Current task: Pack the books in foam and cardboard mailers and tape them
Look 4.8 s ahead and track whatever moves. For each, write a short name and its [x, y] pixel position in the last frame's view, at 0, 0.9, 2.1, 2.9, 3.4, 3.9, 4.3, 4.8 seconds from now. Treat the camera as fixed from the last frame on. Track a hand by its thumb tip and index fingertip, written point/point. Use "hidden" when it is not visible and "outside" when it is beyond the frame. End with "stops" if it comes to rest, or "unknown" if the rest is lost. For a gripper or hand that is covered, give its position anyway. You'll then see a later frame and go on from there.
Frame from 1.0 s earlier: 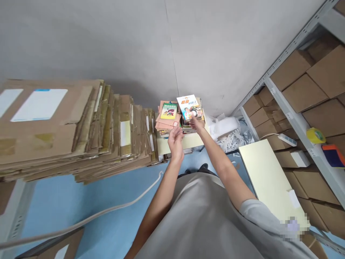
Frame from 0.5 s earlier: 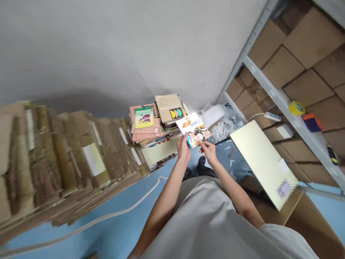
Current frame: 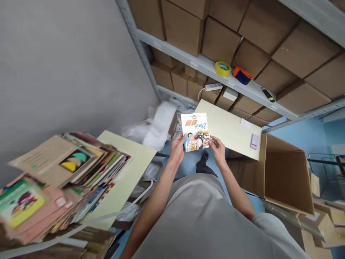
white paperback book with orange title: [195, 132] [245, 95] [242, 90] [232, 91] [234, 91] [228, 93] [231, 95] [234, 95]
left hand: [188, 133]/[188, 133] [239, 101]/[234, 103] [235, 106]/[235, 104] [227, 97]/[224, 101] [220, 96]/[215, 94] [226, 100]/[223, 101] [220, 100]/[215, 98] [221, 105]/[215, 98]
right hand: [208, 141]/[209, 137] [241, 106]/[240, 104] [232, 99]/[229, 101] [233, 100]/[229, 102] [235, 99]/[229, 104] [228, 101]/[228, 104] [233, 101]/[228, 104] [237, 102]/[231, 104]

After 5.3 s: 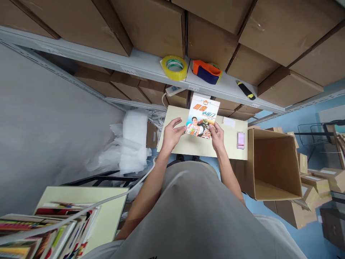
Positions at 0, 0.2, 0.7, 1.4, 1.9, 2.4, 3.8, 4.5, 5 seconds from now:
white paperback book with orange title: [202, 118] [202, 118] [204, 118] [202, 115] [201, 121] [198, 114] [184, 121] [197, 118] [199, 119]
left hand: [188, 127]/[181, 119] [189, 127]/[182, 120] [190, 127]/[184, 120] [202, 130]/[199, 124] [192, 125]/[192, 123] [201, 131]/[200, 125] unknown
right hand: [209, 124]/[206, 120] [210, 124]/[206, 120] [211, 124]/[208, 121] [198, 124]/[200, 121] [208, 124]/[206, 125] [198, 123]/[197, 120] [180, 135]/[179, 132] [206, 122]/[206, 121] [209, 124]/[210, 119]

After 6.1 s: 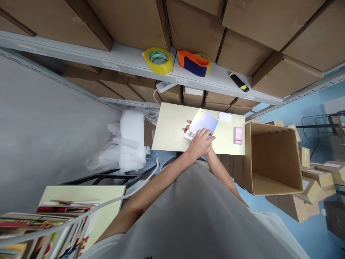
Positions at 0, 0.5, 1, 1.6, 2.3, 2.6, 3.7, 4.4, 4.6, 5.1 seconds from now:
white paperback book with orange title: [201, 124] [187, 133] [174, 120] stops
long white foam sheet: hidden hidden hidden [107, 151] [109, 152] [112, 147] [195, 139] [200, 138] [204, 138] [198, 134]
left hand: [210, 142]/[216, 140] [178, 135]/[176, 135] [172, 124]/[170, 118] [123, 148]/[119, 146] [120, 145]/[118, 147] [119, 146]/[120, 147] [188, 136]/[186, 135] [196, 138]/[192, 140] [199, 142]/[198, 148] [200, 141]/[197, 135]
right hand: [196, 135]/[194, 132] [192, 139]/[193, 135] [180, 122]/[182, 121] [119, 142]/[122, 142] [127, 145]/[132, 145] [115, 144]/[130, 137] [229, 143]/[230, 146] [238, 139]/[239, 141] [239, 136]/[239, 139] [218, 126]/[218, 129]

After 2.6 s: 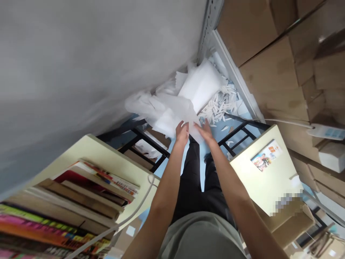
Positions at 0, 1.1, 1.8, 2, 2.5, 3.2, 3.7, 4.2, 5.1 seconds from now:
long white foam sheet: [181, 114] [275, 201] [274, 196] [277, 199] [286, 203] [277, 196] [270, 189] [267, 184] [279, 187]
left hand: [190, 121]/[185, 119] [266, 185]/[263, 181] [262, 184]/[254, 178] [259, 187]/[253, 190] [265, 192]/[265, 183] [265, 190]/[261, 175] [252, 181]/[257, 168] [249, 180]/[255, 166] [254, 182]/[256, 170]
right hand: [192, 121]/[201, 115] [287, 220]/[280, 215] [291, 216]/[285, 213] [297, 219]/[291, 217] [304, 210]/[294, 205] [293, 210]/[287, 210] [290, 205]/[291, 200] unknown

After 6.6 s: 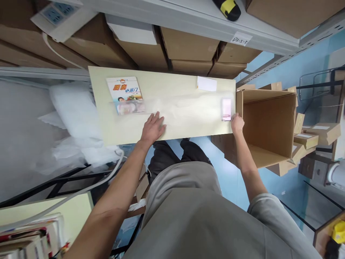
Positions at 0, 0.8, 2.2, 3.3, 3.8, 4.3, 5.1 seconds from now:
white paperback book with orange title: [126, 95] [126, 95] [111, 109] [143, 114] [143, 116] [143, 114] [149, 113]
long white foam sheet: [178, 111] [179, 116] [158, 113] [173, 114] [176, 114] [179, 113] [180, 112]
left hand: [165, 126]/[165, 118] [140, 118]/[137, 111] [87, 106]/[95, 111] [119, 117]/[113, 118] [135, 119]/[130, 114] unknown
right hand: [236, 119]/[235, 117] [172, 120]/[177, 109] [131, 110]/[137, 112] [155, 117]/[157, 117] [155, 117]/[157, 116] [149, 124]/[157, 116] [157, 124]/[158, 114]

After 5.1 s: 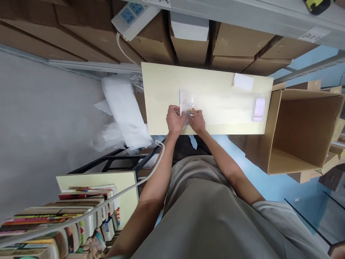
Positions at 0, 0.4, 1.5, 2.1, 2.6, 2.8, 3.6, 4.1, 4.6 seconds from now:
white paperback book with orange title: [187, 106] [194, 100] [197, 108] [190, 108] [201, 112] [201, 112] [193, 113] [209, 113] [197, 114]
long white foam sheet: [217, 109] [224, 108] [220, 107] [211, 112] [213, 113] [213, 114] [205, 114] [211, 113] [198, 115]
left hand: [183, 112]/[178, 109] [195, 110]/[191, 106] [191, 111]/[187, 108] [191, 116]/[189, 107] [197, 116]/[196, 117] [195, 116]/[195, 116] [185, 115]/[186, 115] [201, 115]/[200, 111] [190, 113]/[188, 108]
right hand: [191, 117]/[191, 108] [194, 115]/[191, 112] [206, 113]/[206, 105] [194, 116]/[194, 110] [208, 114]/[210, 111] [208, 115]/[209, 111] [195, 120]/[197, 111] [219, 114]/[217, 110] [205, 117]/[203, 117]

